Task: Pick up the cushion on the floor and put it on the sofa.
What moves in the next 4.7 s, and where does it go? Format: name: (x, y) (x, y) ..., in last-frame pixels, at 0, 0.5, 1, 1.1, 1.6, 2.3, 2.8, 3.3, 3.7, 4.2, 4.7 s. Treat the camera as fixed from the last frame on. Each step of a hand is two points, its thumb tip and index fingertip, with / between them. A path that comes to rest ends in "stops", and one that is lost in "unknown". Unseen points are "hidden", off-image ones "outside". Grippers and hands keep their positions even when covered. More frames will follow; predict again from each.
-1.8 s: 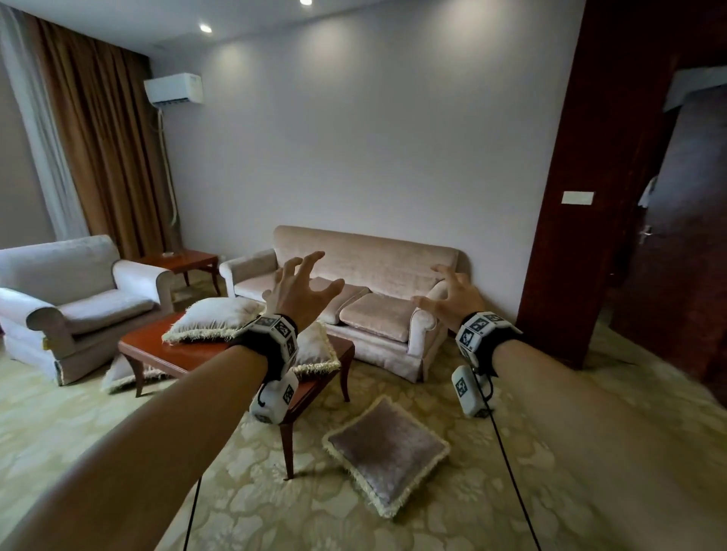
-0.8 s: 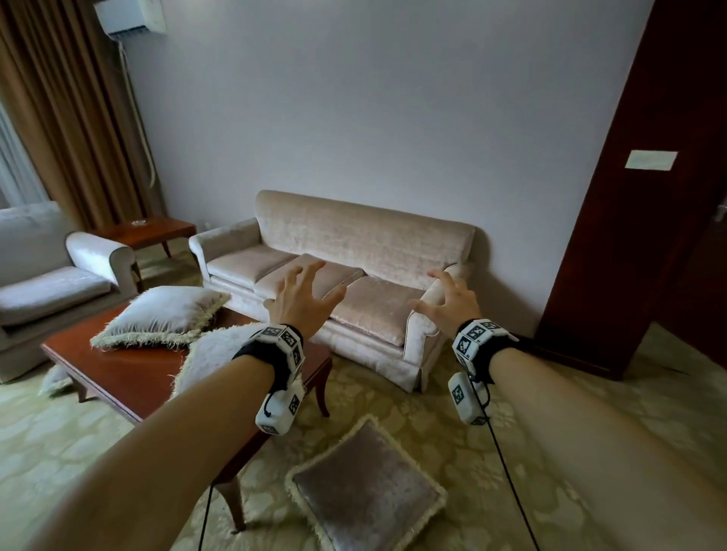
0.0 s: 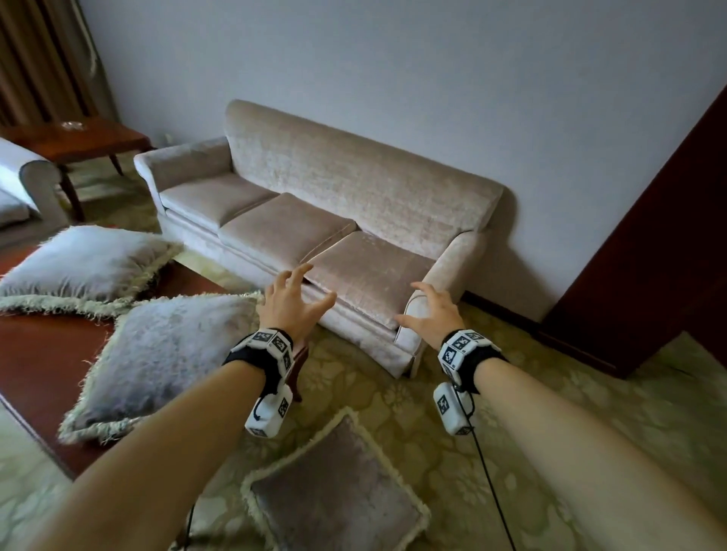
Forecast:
mauve fringed velvet cushion: (336, 500) (336, 500) (336, 500) (336, 500) (336, 500) (336, 500) (336, 500) (336, 500) (336, 500) (336, 500) (347, 487)
left hand: (333, 293)/(311, 267) (366, 289)/(340, 271) (366, 324)/(333, 317) (352, 334)/(319, 329) (297, 405)/(269, 409) (308, 472)/(284, 489) (318, 488)/(294, 506) (306, 501)/(290, 513) (306, 504)/(270, 527) (309, 497)/(284, 525) (327, 491)/(297, 516)
right hand: (393, 317)/(409, 287) (407, 294)/(410, 273) (399, 328)/(395, 311) (392, 337)/(388, 319) (365, 395)/(369, 377) (374, 448)/(381, 441) (380, 456)/(386, 450) (365, 470)/(368, 467) (360, 473)/(375, 458) (356, 466)/(376, 460) (373, 472)/(390, 457)

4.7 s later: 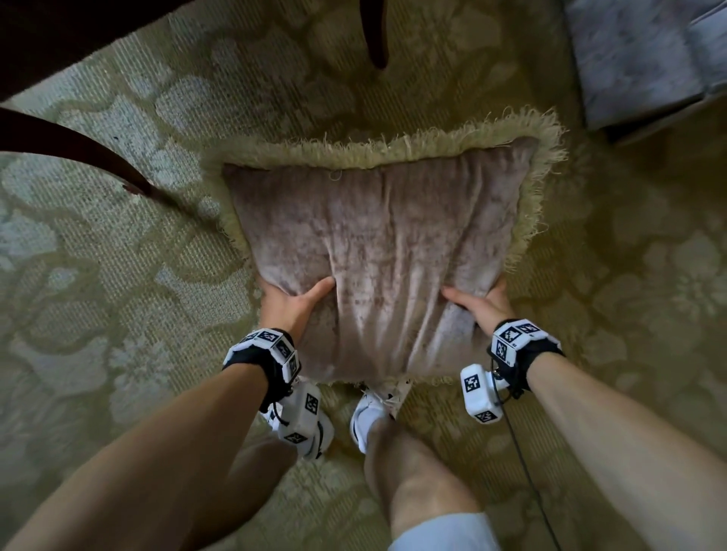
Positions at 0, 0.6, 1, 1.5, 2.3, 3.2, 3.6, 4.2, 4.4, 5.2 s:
mauve fringed velvet cushion: (386, 261) (403, 260) (408, 274) (515, 236) hidden hidden hidden hidden hidden hidden
left hand: (336, 275)/(277, 268) (343, 303)/(274, 282) (355, 300)/(264, 273) (688, 141)/(317, 89) unknown
right hand: (441, 288)/(487, 273) (465, 324)/(510, 310) (497, 331)/(554, 319) outside unknown

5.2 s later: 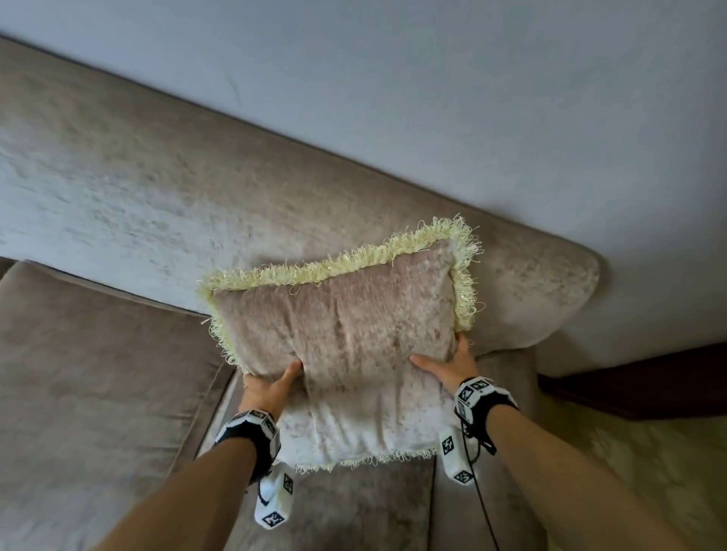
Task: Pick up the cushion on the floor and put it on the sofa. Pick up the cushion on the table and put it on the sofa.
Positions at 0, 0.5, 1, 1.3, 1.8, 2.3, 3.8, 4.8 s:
mauve fringed velvet cushion: (350, 358) (349, 367) (363, 377) (363, 377) (363, 377) (363, 377) hidden hidden
left hand: (300, 360)/(264, 383) (306, 360)/(261, 365) (328, 355)/(283, 318) (351, 378)/(301, 321) (308, 524)/(236, 456) outside unknown
right hand: (408, 359)/(449, 334) (408, 361)/(452, 327) (411, 364)/(448, 318) (424, 386)/(453, 322) (423, 473)/(435, 384) outside/(127, 501) unknown

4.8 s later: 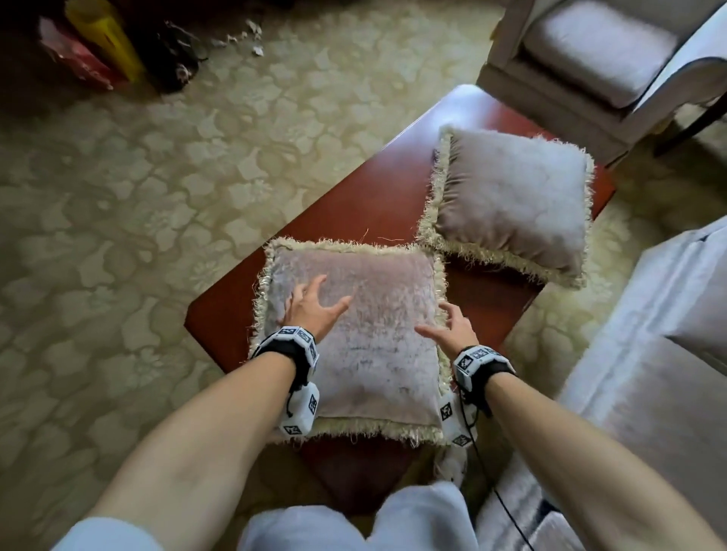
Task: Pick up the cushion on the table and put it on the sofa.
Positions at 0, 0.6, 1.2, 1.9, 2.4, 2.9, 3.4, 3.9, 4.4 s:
mauve fringed velvet cushion: (354, 335) (354, 335) (351, 325) (365, 332) (371, 339) (383, 350) (526, 336) outside outside
left hand: (351, 296)/(325, 276) (326, 307)/(297, 301) (327, 322)/(277, 298) (333, 330)/(270, 332) (334, 331)/(286, 352) (336, 314)/(275, 326) (489, 259)/(395, 247) outside/(634, 253) outside
right hand: (412, 328)/(435, 306) (389, 326)/(415, 315) (387, 332)/(419, 322) (392, 328)/(444, 302) (396, 315)/(435, 294) (423, 322)/(484, 293) (602, 323)/(697, 312) outside outside

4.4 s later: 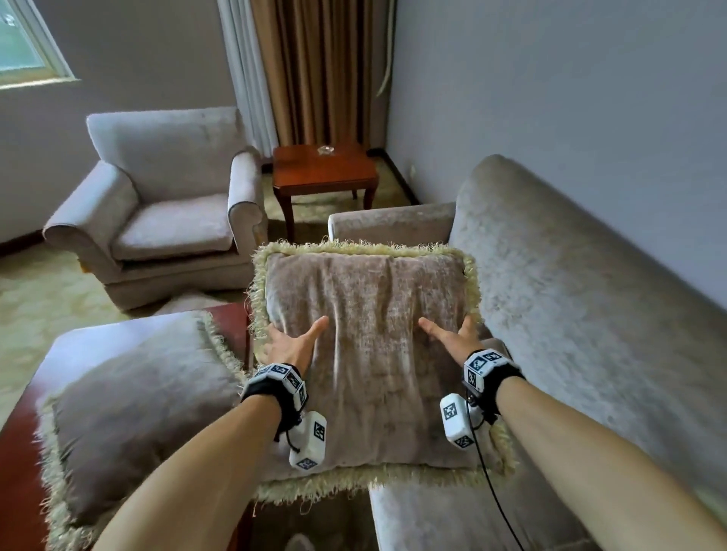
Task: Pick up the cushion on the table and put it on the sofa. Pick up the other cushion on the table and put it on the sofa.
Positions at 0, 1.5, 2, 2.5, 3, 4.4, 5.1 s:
mauve fringed velvet cushion: (369, 364) (543, 352) (553, 359) (561, 368) (559, 374) stops
left hand: (327, 315)/(267, 326) (534, 297)/(492, 292) (535, 317)/(500, 326) (573, 329)/(553, 320) (570, 327)/(561, 311) (476, 263)/(469, 253) (328, 206)/(323, 198)
right hand: (425, 317)/(470, 314) (605, 330)/(684, 365) (613, 357)/(667, 363) (597, 363)/(639, 363) (595, 381)/(642, 376) (518, 307)/(551, 299) (362, 217)/(381, 205)

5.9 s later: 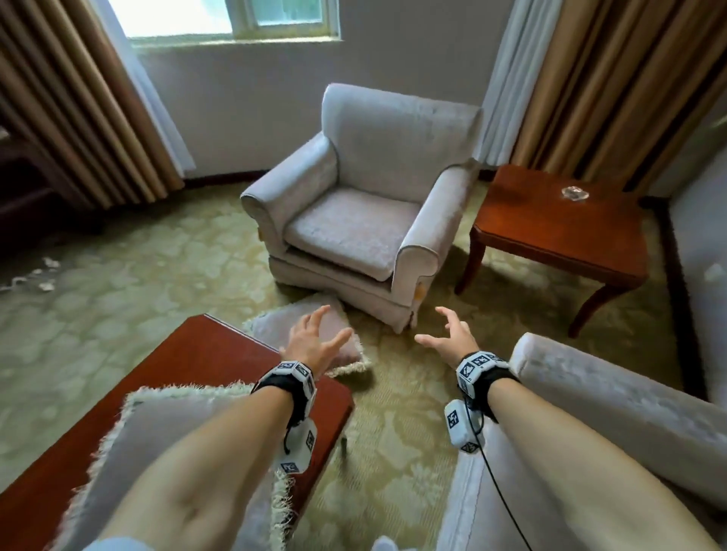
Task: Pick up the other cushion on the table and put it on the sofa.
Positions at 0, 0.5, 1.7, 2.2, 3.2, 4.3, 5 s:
mauve fringed velvet cushion: (182, 466) (182, 466) (182, 466) (117, 463) (144, 484) (160, 443) (431, 402)
left hand: (349, 328)/(329, 305) (219, 368)/(187, 358) (109, 455)/(83, 458) (119, 489)/(84, 510) (141, 494)/(98, 527) (180, 408)/(147, 397) (419, 353)/(384, 325)
right hand: (414, 337)/(434, 311) (295, 355)/(307, 322) (186, 422)/(206, 390) (189, 429)/(212, 400) (201, 442)/(234, 414) (254, 389)/(310, 368) (491, 384)/(528, 389)

